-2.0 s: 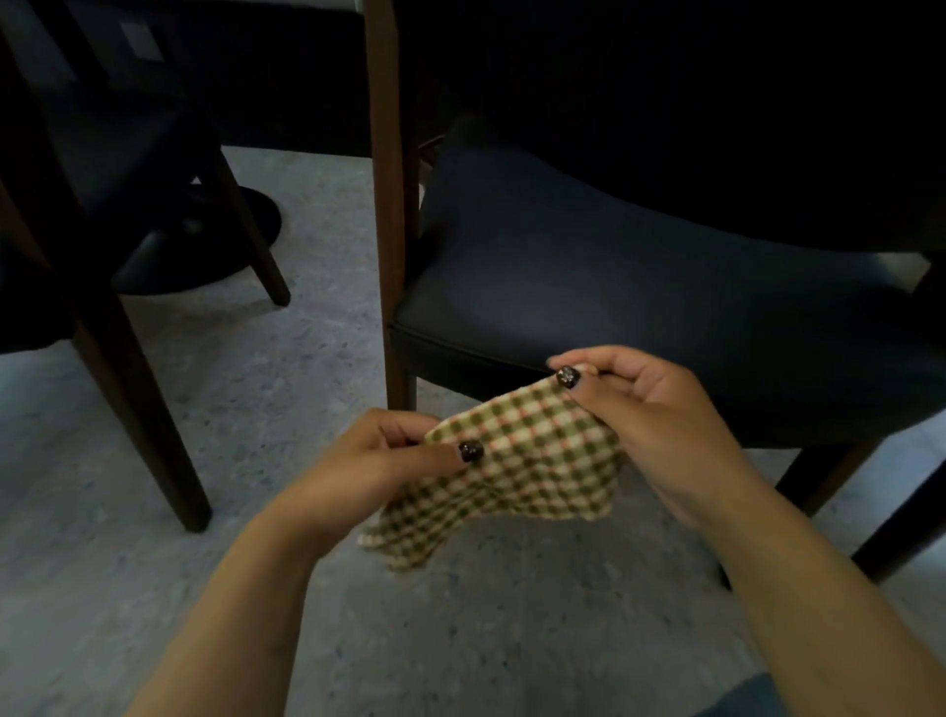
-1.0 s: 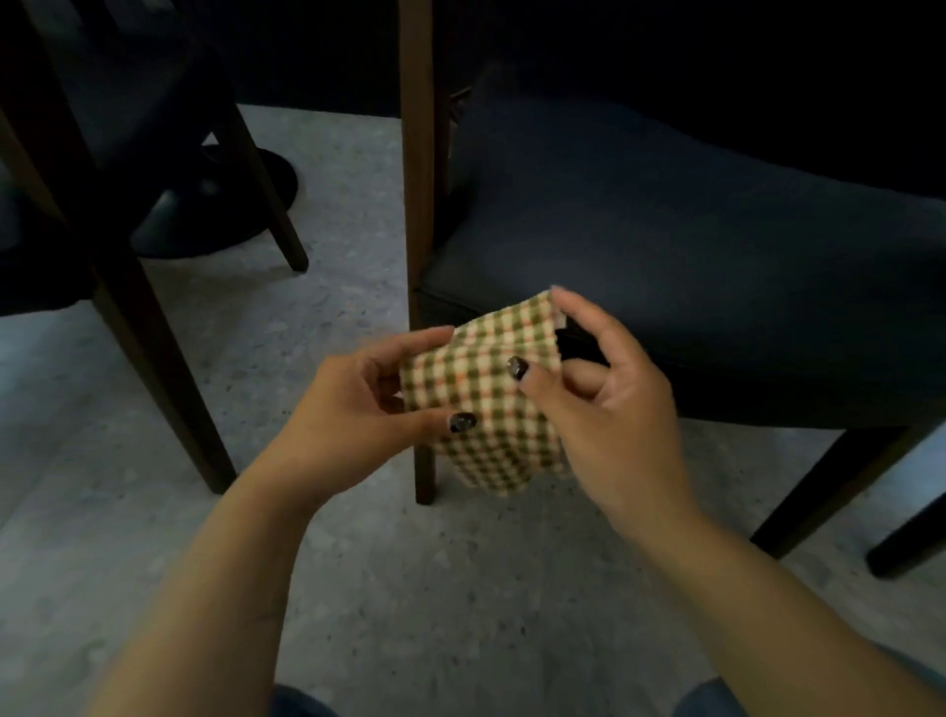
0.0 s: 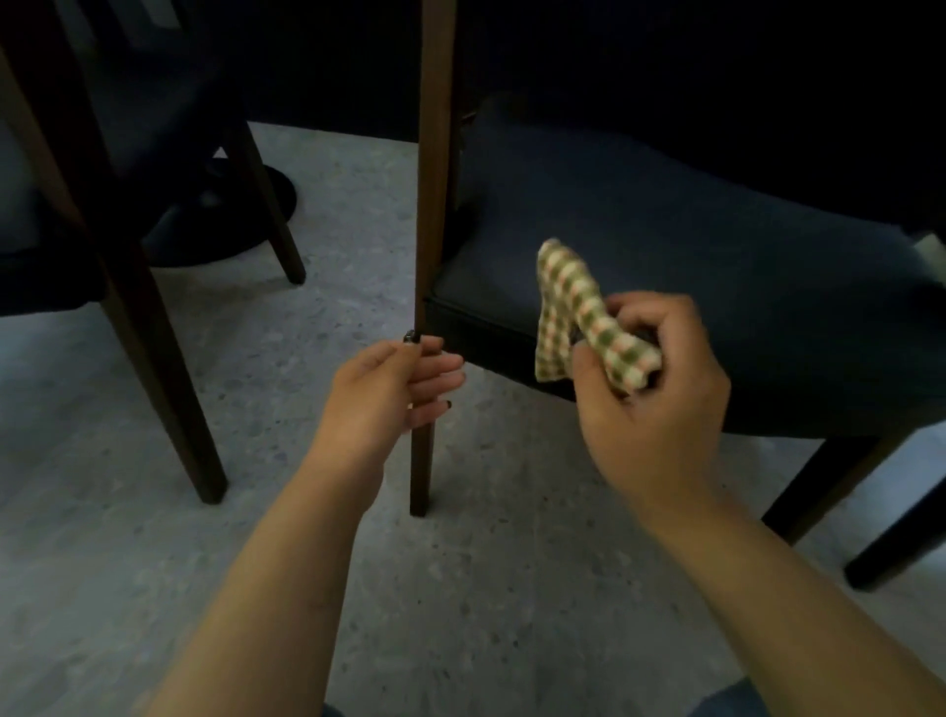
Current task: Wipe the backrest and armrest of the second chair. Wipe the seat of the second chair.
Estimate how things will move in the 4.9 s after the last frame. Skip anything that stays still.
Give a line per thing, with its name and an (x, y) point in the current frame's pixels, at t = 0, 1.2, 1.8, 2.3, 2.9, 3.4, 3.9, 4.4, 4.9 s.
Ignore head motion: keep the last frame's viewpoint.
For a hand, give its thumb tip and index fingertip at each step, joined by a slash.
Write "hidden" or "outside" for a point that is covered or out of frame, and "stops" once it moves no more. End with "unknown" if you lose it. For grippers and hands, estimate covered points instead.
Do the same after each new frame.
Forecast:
green and beige checkered cloth: (584, 313) (612, 288) (453, 167) (438, 144) (439, 156) (493, 242) (659, 290) (941, 330) outside
left hand: (414, 342)/(441, 341) (477, 323)/(486, 338) (479, 323)/(476, 332) (476, 319)/(469, 329) (477, 319)/(478, 324) (478, 333)/(486, 341) (564, 334)/(548, 344) (632, 330)/(581, 357) (625, 329)/(580, 354)
right hand: (578, 338)/(607, 331) (584, 342)/(539, 300) (449, 195)/(432, 160) (405, 236)/(425, 234) (399, 239)/(411, 243) (477, 297)/(445, 230) (632, 341)/(610, 277) (925, 382)/(908, 321) outside

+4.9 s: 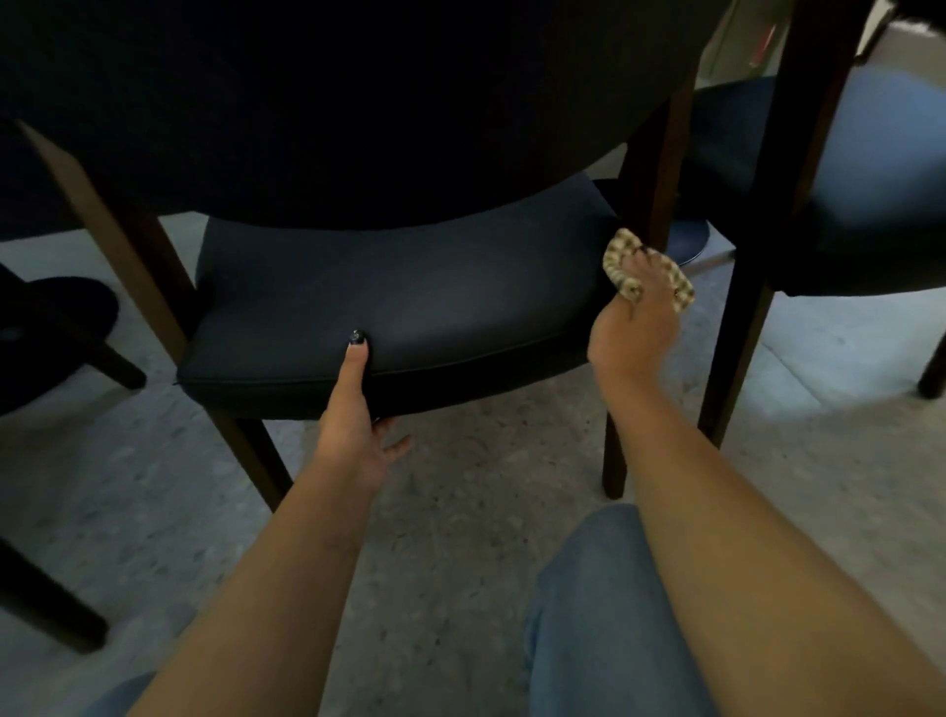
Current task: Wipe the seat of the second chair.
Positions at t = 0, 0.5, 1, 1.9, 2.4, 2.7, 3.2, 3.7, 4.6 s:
green and beige checkered cloth: (639, 269) (420, 345) (216, 350) (456, 375) (688, 302) (644, 297) (608, 334) (371, 430) (357, 332)
left hand: (365, 344)/(366, 372) (249, 414)/(317, 413) (122, 474)/(188, 444) (397, 437)/(370, 292) (410, 424)/(439, 276) (409, 426)/(438, 281) (323, 435)/(381, 278) (321, 430)/(380, 275) (331, 422)/(329, 254)
right hand: (634, 291)/(632, 261) (379, 371)/(373, 330) (216, 427)/(188, 395) (494, 431)/(458, 423) (703, 283)/(677, 277) (623, 322)/(659, 297) (581, 342)/(600, 337) (397, 412)/(402, 406) (352, 377)/(349, 320)

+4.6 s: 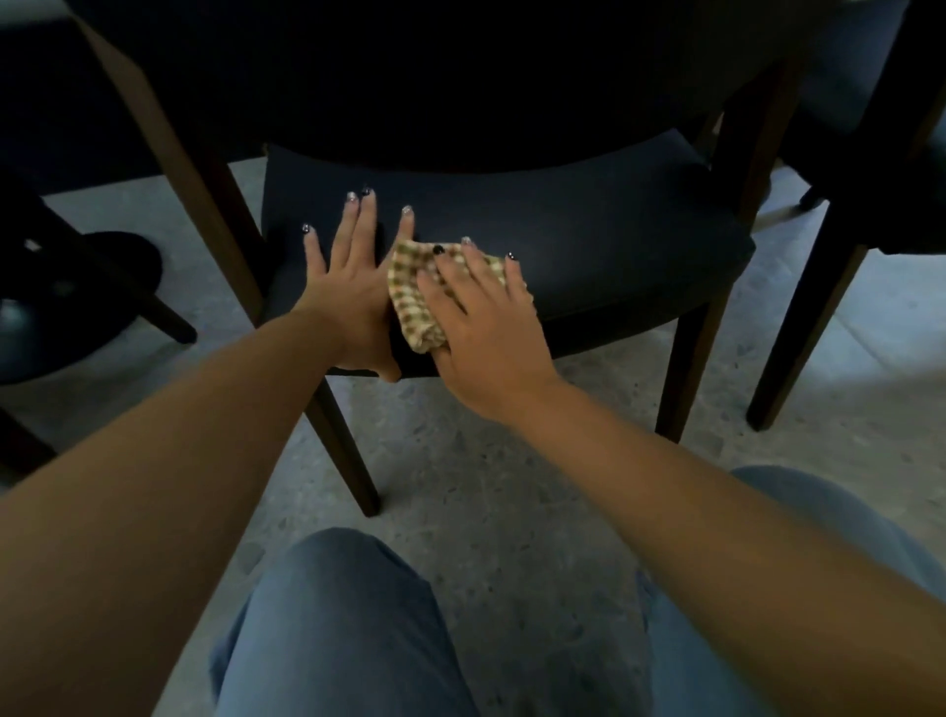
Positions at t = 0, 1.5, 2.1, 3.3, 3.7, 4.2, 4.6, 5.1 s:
green and beige checkered cloth: (436, 288) (387, 246) (709, 189) (621, 227) hidden hidden outside outside
left hand: (406, 380)/(406, 205) (401, 375)/(350, 235) (405, 374)/(350, 228) (462, 347)/(438, 236) unknown
right hand: (433, 334)/(427, 275) (410, 267)/(386, 231) (728, 229)/(698, 181) (652, 198)/(619, 176) unknown

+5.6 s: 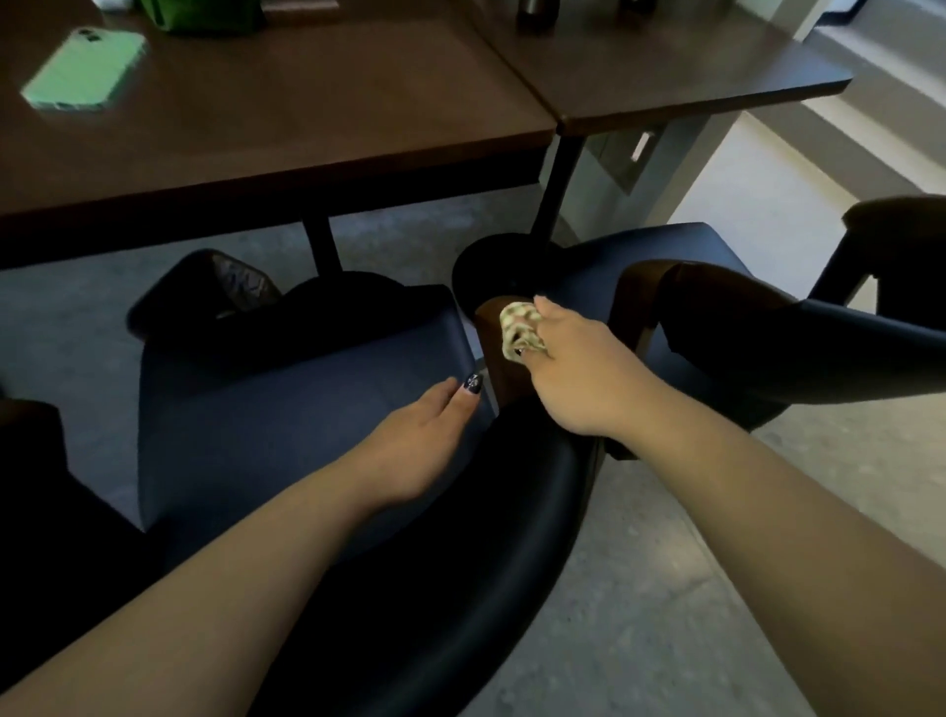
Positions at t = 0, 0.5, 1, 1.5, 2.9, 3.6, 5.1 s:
green and beige checkered cloth: (520, 330) (456, 307) (418, 317) (336, 275) (146, 350) (159, 422) (226, 320)
left hand: (468, 380)/(456, 371) (369, 335)/(395, 362) (332, 370)/(352, 378) (275, 354)/(243, 343) (284, 445)/(151, 436) (300, 461)/(147, 517) (302, 459)/(152, 516)
right hand: (525, 345)/(530, 287) (468, 314)/(481, 320) (437, 313)/(436, 310) (335, 275)/(342, 271) (163, 348)/(148, 337) (174, 420)/(155, 421) (242, 327)/(232, 318)

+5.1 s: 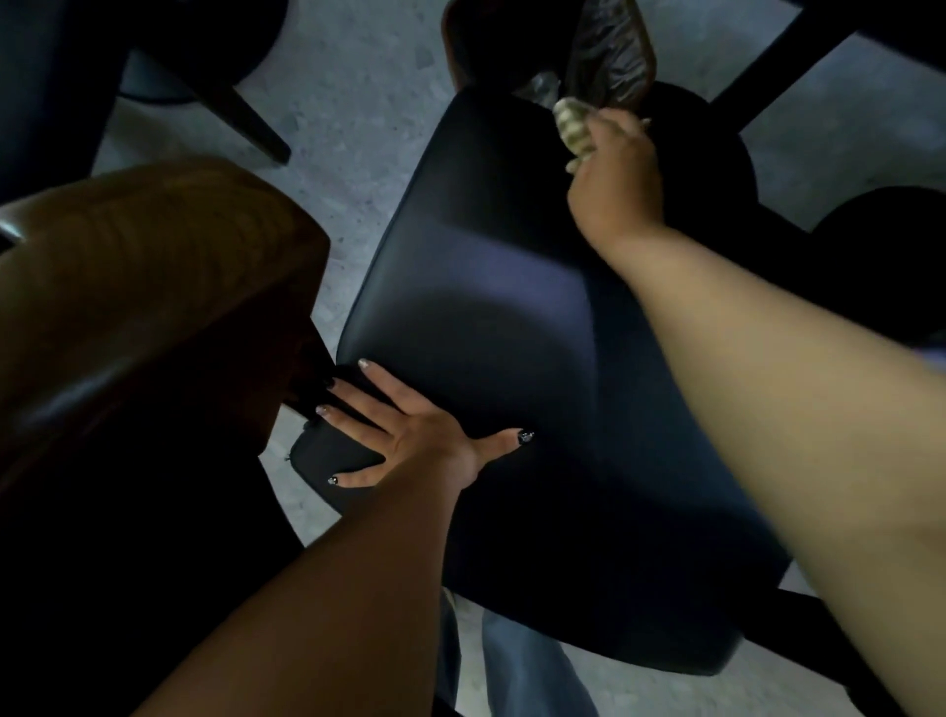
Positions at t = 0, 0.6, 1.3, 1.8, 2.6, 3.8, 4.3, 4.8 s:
green and beige checkered cloth: (579, 129) (603, 149) (527, 324) (592, 273) (910, 332) (664, 331) (851, 427) (790, 353)
left hand: (537, 428)/(351, 361) (534, 428)/(351, 359) (535, 428)/(355, 357) (534, 426)/(356, 358) (509, 474)/(534, 305) (504, 462)/(536, 299) stops
right hand: (593, 161)/(586, 129) (619, 179)/(604, 145) (564, 363)/(523, 327) (594, 318)/(588, 270) (876, 343)/(918, 336) (620, 371)/(664, 321) (828, 442)/(868, 435) (770, 397)/(806, 344)

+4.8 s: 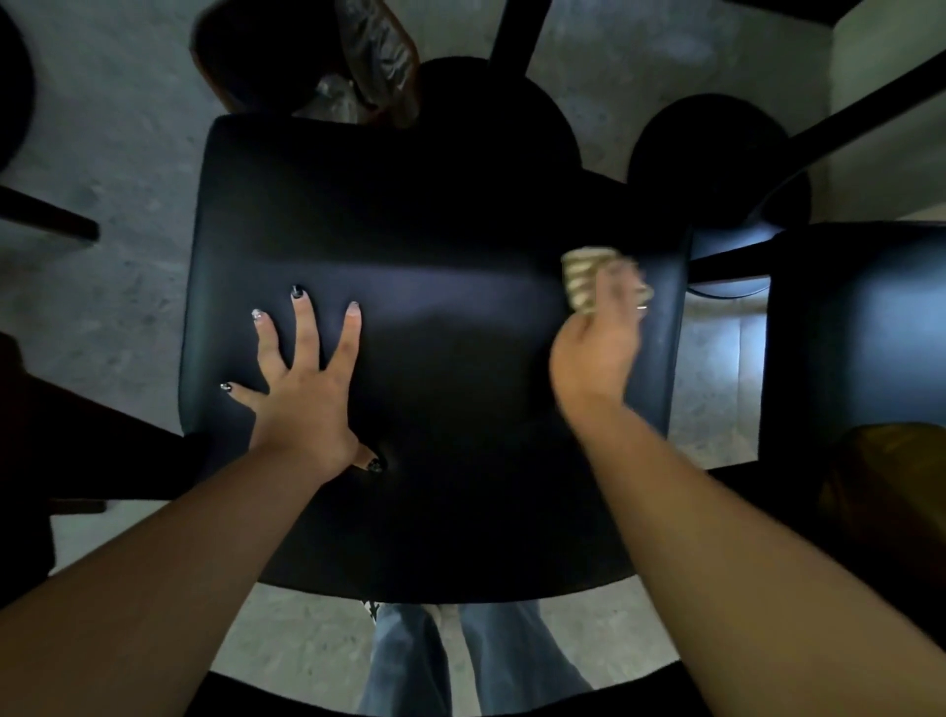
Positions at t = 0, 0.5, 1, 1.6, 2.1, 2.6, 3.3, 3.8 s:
green and beige checkered cloth: (596, 278) (670, 221) (410, 305) (393, 259) (439, 153) (406, 132) (380, 128) (594, 214)
left hand: (386, 465)/(354, 304) (383, 462)/(354, 305) (381, 462)/(329, 308) (386, 456)/(313, 303) stops
right hand: (592, 321)/(606, 266) (656, 241)/(667, 205) (428, 362)/(391, 309) (401, 315)/(376, 252) (444, 182)/(439, 142) (426, 155)/(409, 120) (413, 156)/(382, 122) (573, 263)/(589, 207)

